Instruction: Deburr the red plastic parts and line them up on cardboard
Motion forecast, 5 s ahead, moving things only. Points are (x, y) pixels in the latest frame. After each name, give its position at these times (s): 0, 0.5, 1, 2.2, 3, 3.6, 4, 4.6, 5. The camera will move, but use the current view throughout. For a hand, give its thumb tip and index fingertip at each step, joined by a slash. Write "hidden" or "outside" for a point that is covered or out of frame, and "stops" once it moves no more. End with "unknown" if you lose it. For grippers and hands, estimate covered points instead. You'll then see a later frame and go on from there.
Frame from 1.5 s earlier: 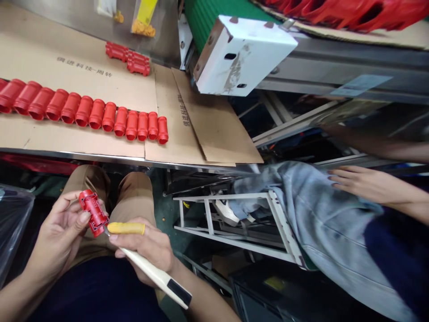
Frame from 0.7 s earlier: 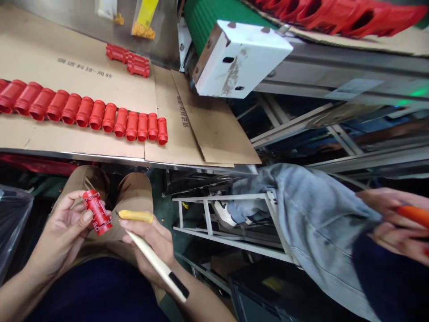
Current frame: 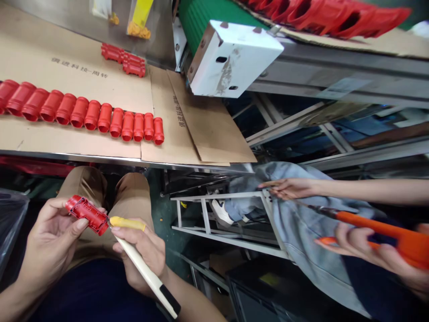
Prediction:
red plastic tube part: (88, 215) hidden hidden (104, 220) (104, 223) (101, 234) (93, 216) (93, 222) (94, 223)
cream utility knife: (146, 272) (119, 269) (170, 260) (147, 265) (149, 269) (149, 218) (165, 256) (154, 268) (153, 267)
right hand: (115, 244)/(110, 233) (92, 252)/(95, 242) (128, 246)/(129, 233) (119, 237)/(114, 228) (118, 243)/(115, 230) (119, 219)/(122, 223) (133, 229)/(128, 217) (119, 248)/(114, 235) (119, 247)/(114, 234)

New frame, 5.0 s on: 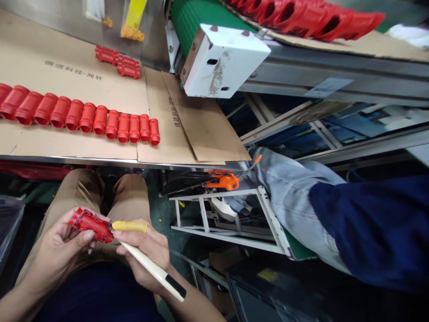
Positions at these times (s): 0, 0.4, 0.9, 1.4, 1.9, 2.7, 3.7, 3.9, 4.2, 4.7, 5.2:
red plastic tube part: (92, 225) (89, 224) (90, 220) (91, 220) (94, 225) (94, 223) (98, 233) (103, 235) (104, 234) (104, 234) (106, 240)
cream utility knife: (151, 267) (153, 268) (145, 283) (154, 259) (147, 218) (156, 269) (147, 220) (167, 255) (149, 264) (149, 261) (159, 254)
left hand: (98, 227)/(96, 217) (93, 225)/(92, 214) (94, 222)/(85, 205) (97, 226)/(85, 204) (102, 231)/(91, 209) (91, 218)/(92, 199) (97, 224)/(100, 205) (100, 225)/(101, 210) (106, 234)/(102, 217) (107, 233)/(102, 217) (103, 236)/(100, 217)
right hand: (117, 249)/(112, 236) (119, 247)/(115, 238) (116, 248)/(112, 238) (122, 238)/(119, 232) (131, 218)/(124, 217) (119, 251)/(112, 236) (137, 230)/(128, 231) (132, 253)/(123, 245) (116, 245)/(112, 230) (118, 244)/(112, 230) (125, 240)/(119, 233)

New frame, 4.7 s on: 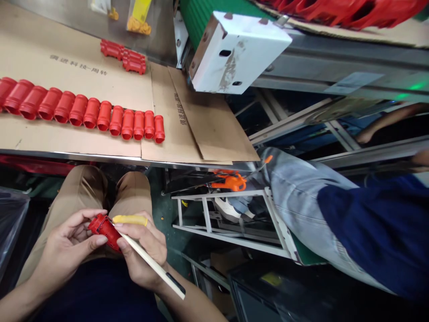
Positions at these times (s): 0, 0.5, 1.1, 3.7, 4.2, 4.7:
red plastic tube part: (105, 231) (107, 237) (107, 235) (169, 130) stops
red plastic tube part: (134, 66) (134, 66) (134, 66) (149, 53) (110, 222) (108, 223)
cream utility knife: (151, 262) (161, 255) (156, 260) hidden (164, 229) (160, 240)
left hand: (108, 231)/(104, 214) (104, 234)/(102, 214) (106, 234)/(104, 214) (148, 79)/(138, 85) (99, 214)/(93, 225) (92, 219)/(89, 221)

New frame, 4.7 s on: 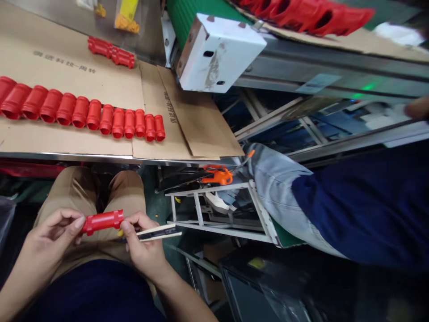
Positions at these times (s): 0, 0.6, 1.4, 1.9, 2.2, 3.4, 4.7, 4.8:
red plastic tube part: (103, 222) (101, 222) (91, 220) (90, 227) (92, 230) (85, 222) stops
cream utility knife: (154, 234) (149, 240) (149, 277) (145, 282) (140, 284) (148, 276) stops
left hand: (85, 220)/(82, 222) (92, 208)/(90, 213) (89, 212)/(91, 199) (95, 212)/(105, 203) (98, 213)/(110, 206) (85, 223)/(71, 215) (85, 224)/(74, 217) (86, 224)/(75, 216)
right hand: (122, 222)/(123, 231) (112, 232)/(115, 238) (113, 261)/(105, 247) (102, 269)/(92, 258) (98, 278)/(83, 262) (115, 248)/(110, 238) (116, 251)/(113, 243) (116, 250)/(113, 243)

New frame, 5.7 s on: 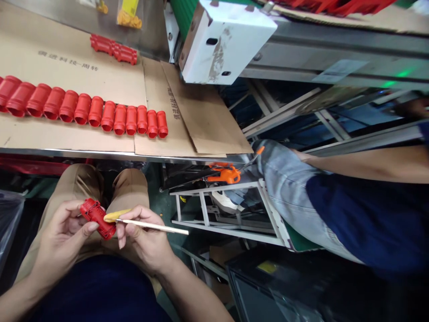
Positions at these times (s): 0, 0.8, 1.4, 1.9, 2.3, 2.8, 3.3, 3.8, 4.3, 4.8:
red plastic tube part: (98, 219) (99, 221) (98, 222) (98, 233) (101, 228) stops
cream utility knife: (150, 225) (142, 262) (145, 263) (164, 234) (153, 263) (151, 265) (164, 218) (154, 262) (155, 266) (164, 221)
left hand: (98, 217)/(90, 207) (102, 222)/(95, 218) (99, 224)/(93, 219) (100, 218)/(101, 205) (96, 221)/(89, 210) (99, 223)/(92, 214) (95, 221)/(89, 209) (97, 223)/(91, 210) (97, 222)/(93, 211) (95, 219)/(92, 208)
right hand: (126, 234)/(123, 228) (111, 237)/(107, 227) (111, 241)/(108, 229) (129, 216)/(122, 214) (115, 242)/(110, 232) (113, 245)/(108, 232) (151, 212)/(140, 207) (113, 245)/(109, 231) (113, 246)/(110, 233) (142, 221)/(132, 215)

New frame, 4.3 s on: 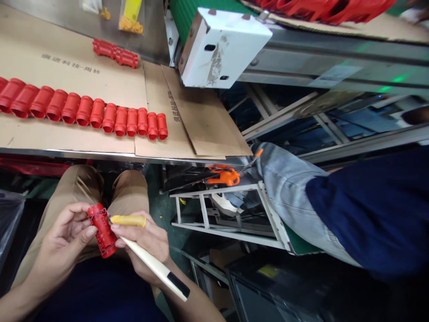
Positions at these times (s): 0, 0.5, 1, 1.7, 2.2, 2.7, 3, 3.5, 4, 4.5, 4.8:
red plastic tube part: (103, 230) (102, 227) (103, 235) (96, 233) (88, 225) (82, 221) (83, 221) (82, 225) (83, 224) (80, 233) (85, 223)
cream utility knife: (153, 265) (163, 221) (150, 213) (155, 199) (147, 211) (147, 268) (147, 269) (149, 266) (157, 265) (143, 276) (155, 271)
left hand: (97, 222)/(93, 211) (96, 218)/(92, 208) (100, 227)/(103, 209) (94, 221)/(97, 207) (84, 230)/(96, 208) (91, 223)/(86, 209) (93, 223)/(87, 209) (93, 226)/(85, 215) (97, 227)/(86, 215) (98, 235)/(83, 225) (91, 226)/(86, 209)
right hand: (113, 245)/(110, 232) (141, 220)/(132, 215) (104, 226)/(111, 223) (127, 214)/(128, 217) (110, 217)/(116, 224) (112, 245)/(106, 230) (114, 244)/(108, 232) (114, 241)/(109, 233) (115, 261)/(111, 249) (116, 242)/(109, 229) (133, 230)/(128, 219)

